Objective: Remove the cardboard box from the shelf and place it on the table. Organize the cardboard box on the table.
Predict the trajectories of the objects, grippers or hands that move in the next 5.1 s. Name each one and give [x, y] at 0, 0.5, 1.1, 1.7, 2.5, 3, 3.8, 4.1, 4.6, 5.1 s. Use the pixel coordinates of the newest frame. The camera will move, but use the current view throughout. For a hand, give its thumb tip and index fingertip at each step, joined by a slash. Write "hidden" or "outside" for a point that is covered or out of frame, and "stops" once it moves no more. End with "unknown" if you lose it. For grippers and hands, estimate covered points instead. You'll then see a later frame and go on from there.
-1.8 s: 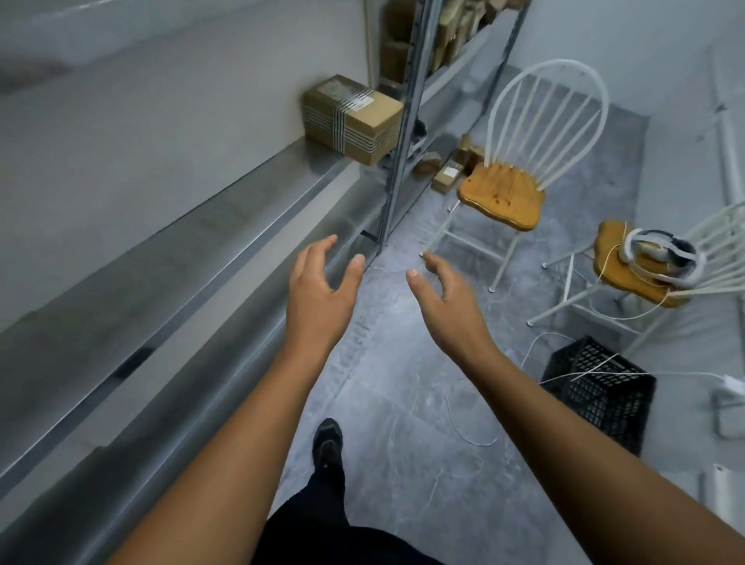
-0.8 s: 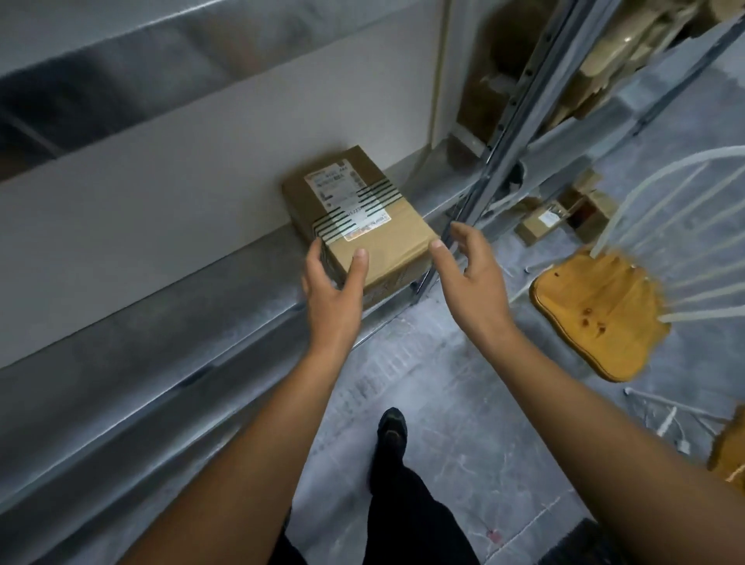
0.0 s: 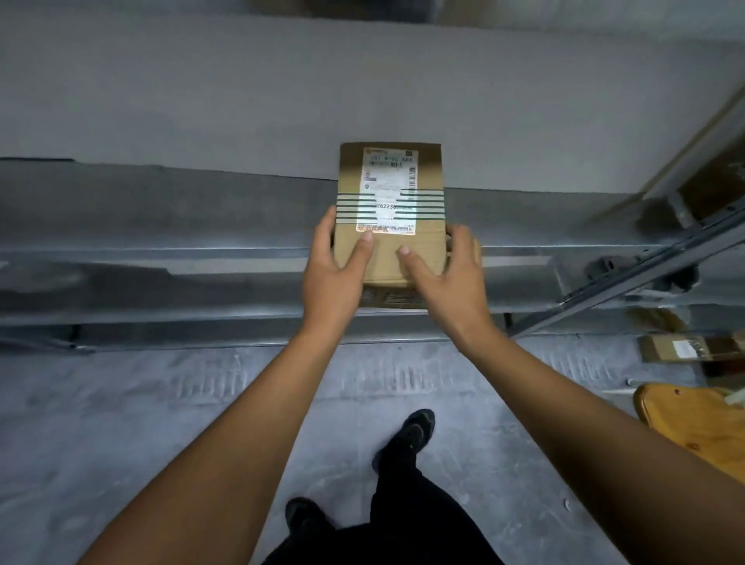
cardboard box with green striped tape: [390, 219] outside outside outside outside outside outside outside outside outside
left hand: [370, 232]/[342, 206] outside outside outside unknown
right hand: [403, 249]/[431, 229] outside outside outside outside outside outside outside unknown

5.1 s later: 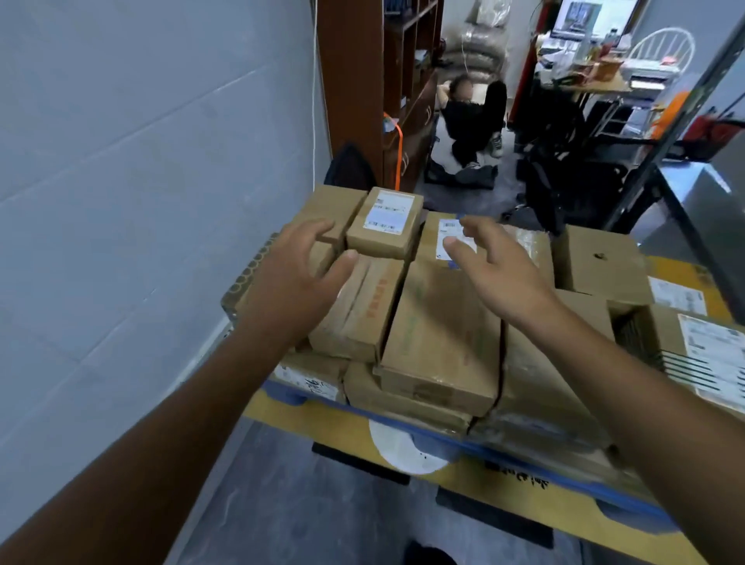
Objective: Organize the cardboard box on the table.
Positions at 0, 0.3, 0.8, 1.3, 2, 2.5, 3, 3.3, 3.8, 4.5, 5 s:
left hand: [349, 251]/[333, 219] [325, 202]/[312, 183] [328, 198]/[322, 186] [340, 211]/[338, 196] [474, 222]/[474, 206] [483, 250]/[472, 237] [485, 251]/[475, 241] [505, 244]/[495, 230] [609, 245]/[596, 223] [611, 281]/[598, 243] [629, 271]/[614, 243]
right hand: [450, 235]/[458, 216] [396, 209]/[410, 193] [381, 210]/[399, 194] [372, 218]/[394, 202] [500, 230]/[518, 223] [493, 237]/[509, 226] [501, 245]/[519, 231] [525, 228]/[538, 214] [685, 267]/[703, 260] [654, 291]/[659, 271] [716, 257]/[725, 252]

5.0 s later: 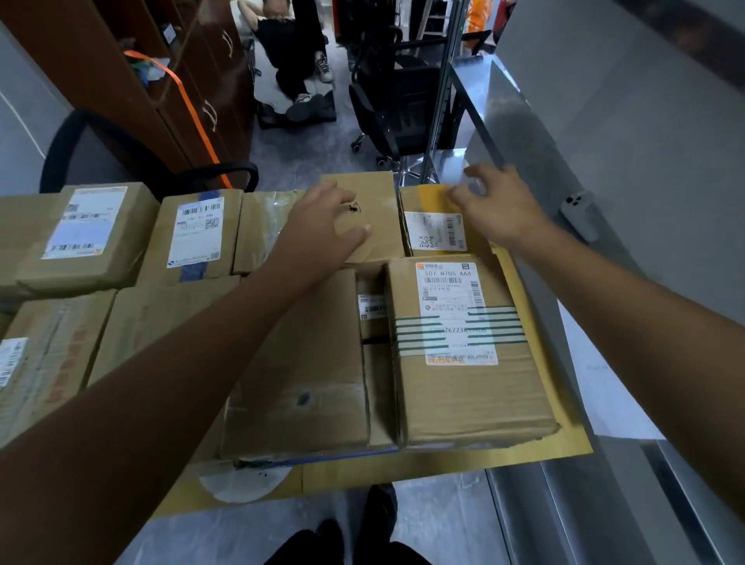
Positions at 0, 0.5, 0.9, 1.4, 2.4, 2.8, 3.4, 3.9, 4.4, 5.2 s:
left hand: [367, 227]/[351, 194] [353, 317]/[336, 278] [341, 370]/[319, 322] [215, 418]/[197, 373] [51, 416]/[62, 363] [57, 425]/[65, 366] outside outside outside [37, 416]/[65, 363]
right hand: [447, 184]/[464, 171] [484, 347]/[488, 299] [462, 385]/[472, 332] [368, 393]/[380, 328] [85, 454]/[145, 367] [100, 441]/[146, 362] outside outside outside [128, 381]/[187, 321]

